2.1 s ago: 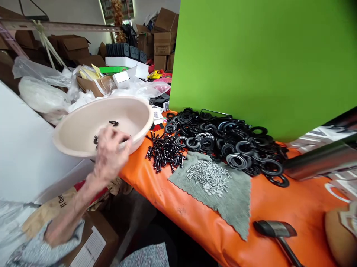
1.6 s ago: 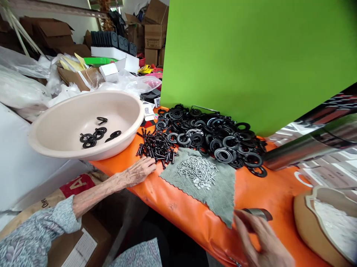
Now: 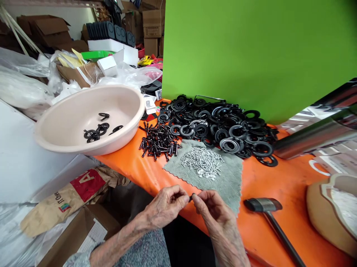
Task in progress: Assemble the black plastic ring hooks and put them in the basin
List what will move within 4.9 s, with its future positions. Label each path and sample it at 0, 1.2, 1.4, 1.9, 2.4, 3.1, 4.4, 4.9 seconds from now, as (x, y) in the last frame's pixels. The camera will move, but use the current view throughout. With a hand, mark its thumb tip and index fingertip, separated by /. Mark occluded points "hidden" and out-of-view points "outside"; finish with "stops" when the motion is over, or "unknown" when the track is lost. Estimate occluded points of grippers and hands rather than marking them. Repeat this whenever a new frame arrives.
black plastic ring: hidden (231, 142) (208, 158) (183, 195) (191, 199) stops
black plastic hook pin: (190, 198) (215, 209) (215, 211) (216, 210) (214, 208) (200, 197) (194, 199) (195, 200)
left hand: (192, 199)/(187, 205) (233, 149)/(236, 148) (211, 158)/(209, 162) (177, 208)/(180, 189) (201, 218)/(192, 190) (196, 196)/(199, 199) (191, 197)/(192, 206) (190, 198)/(194, 206)
right hand: (194, 194)/(197, 201) (228, 205)/(220, 214) (227, 207)/(219, 214) (226, 207)/(222, 214) (224, 206)/(221, 211) (204, 199)/(202, 201) unknown

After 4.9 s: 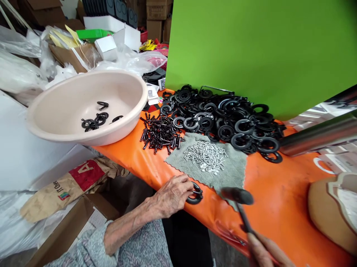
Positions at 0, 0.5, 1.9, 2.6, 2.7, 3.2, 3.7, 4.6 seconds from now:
black plastic ring: (194, 194) (204, 203) (198, 216) (185, 200) (183, 196) (180, 199) (182, 202) (181, 205)
black plastic hook pin: (196, 193) (203, 196) (193, 209) (183, 192) (182, 189) (181, 192) (182, 195) (182, 198)
left hand: (191, 191)/(195, 198) (201, 199)/(198, 203) (191, 213)/(198, 220) (185, 192)/(182, 198) (183, 187)/(178, 193) (183, 188)/(178, 194) (185, 190)/(177, 199) (182, 193)/(177, 199)

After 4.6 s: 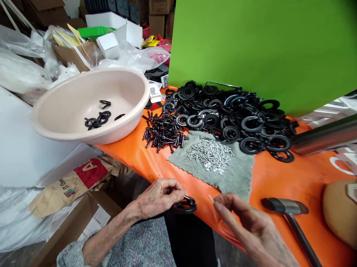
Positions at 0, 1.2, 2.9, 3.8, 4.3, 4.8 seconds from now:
black plastic ring: (185, 205) (185, 212) (192, 187) (191, 188) (138, 130) (104, 119)
small silver rivet: (211, 199) (191, 209) hidden hidden hidden hidden
left hand: (186, 194)/(181, 200) (189, 205)/(187, 214) (195, 190)/(196, 195) (193, 192)/(193, 194) (141, 133)/(143, 127) (160, 151)/(163, 152)
right hand: (215, 202)/(215, 208) (197, 219)/(192, 215) unknown

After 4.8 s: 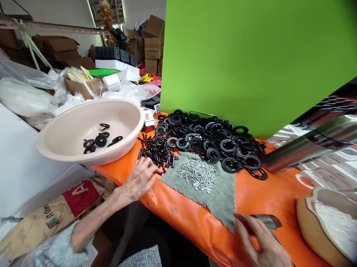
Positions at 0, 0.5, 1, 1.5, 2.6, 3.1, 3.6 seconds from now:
black plastic ring: hidden hidden hidden hidden (183, 143) (186, 162) (185, 213)
black plastic hook pin: (158, 173) (167, 185) (175, 196) (177, 207) hidden hidden hidden
left hand: (152, 171)/(155, 172) (168, 187)/(168, 187) (181, 196)/(177, 202) (181, 209)/(180, 208) (186, 160)/(187, 159) (190, 170)/(192, 159) (189, 225)/(192, 205)
right hand: (231, 218)/(229, 213) (207, 191)/(209, 195) (199, 202)/(198, 204) (191, 205)/(189, 206) unknown

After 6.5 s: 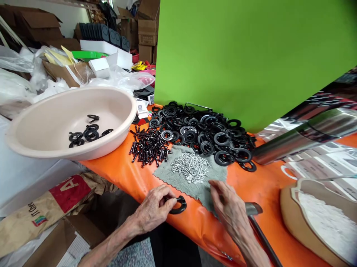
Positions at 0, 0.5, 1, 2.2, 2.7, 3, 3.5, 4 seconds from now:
black plastic ring: (177, 205) (177, 199) (177, 201) (171, 206) (94, 136) (109, 129) stops
left hand: (176, 199)/(175, 206) (176, 194)/(175, 199) (176, 196)/(176, 201) (169, 199)/(168, 202) (98, 132)/(101, 134) (147, 168)/(146, 166) (161, 194)/(165, 195) (164, 194)/(166, 197)
right hand: (213, 189)/(208, 185) (204, 181)/(204, 182) (200, 202)/(198, 204) unknown

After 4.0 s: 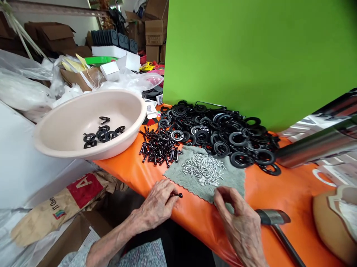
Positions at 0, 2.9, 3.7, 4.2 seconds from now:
black plastic ring: (221, 149) (188, 206) (193, 210) (194, 213)
black plastic hook pin: (178, 195) (216, 210) (215, 208) (197, 205)
left hand: (176, 196)/(178, 200) (192, 223)/(188, 193) (201, 227)/(191, 196) (193, 207)/(196, 210)
right hand: (216, 194)/(216, 194) (227, 212)/(223, 214) (226, 210)/(223, 210) (207, 211)/(201, 207)

